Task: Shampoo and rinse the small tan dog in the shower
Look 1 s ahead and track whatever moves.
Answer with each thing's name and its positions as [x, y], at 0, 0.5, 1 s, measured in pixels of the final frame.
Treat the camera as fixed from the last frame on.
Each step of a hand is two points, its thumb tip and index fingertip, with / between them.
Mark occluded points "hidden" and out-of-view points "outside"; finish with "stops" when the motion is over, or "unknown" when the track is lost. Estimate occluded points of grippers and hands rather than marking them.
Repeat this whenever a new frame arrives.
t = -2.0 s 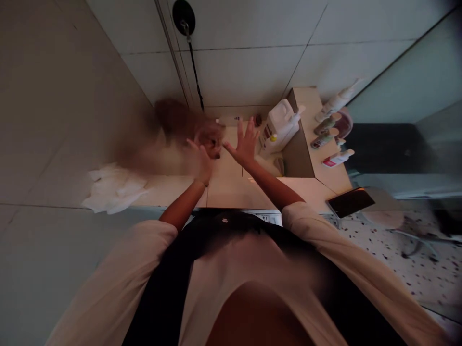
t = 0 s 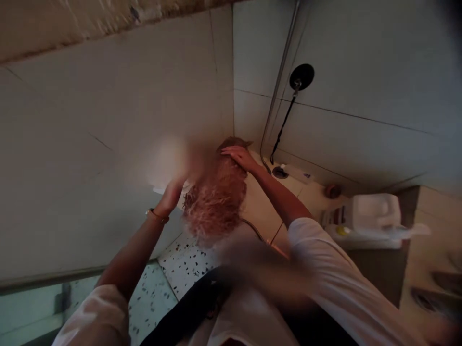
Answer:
small tan dog: [219, 190] [212, 207] [208, 199]
left hand: [175, 170]/[194, 164] [232, 178]/[225, 160] [226, 174]/[218, 159]
right hand: [228, 153]/[219, 156] [225, 175]/[218, 167] [234, 163]/[225, 156]

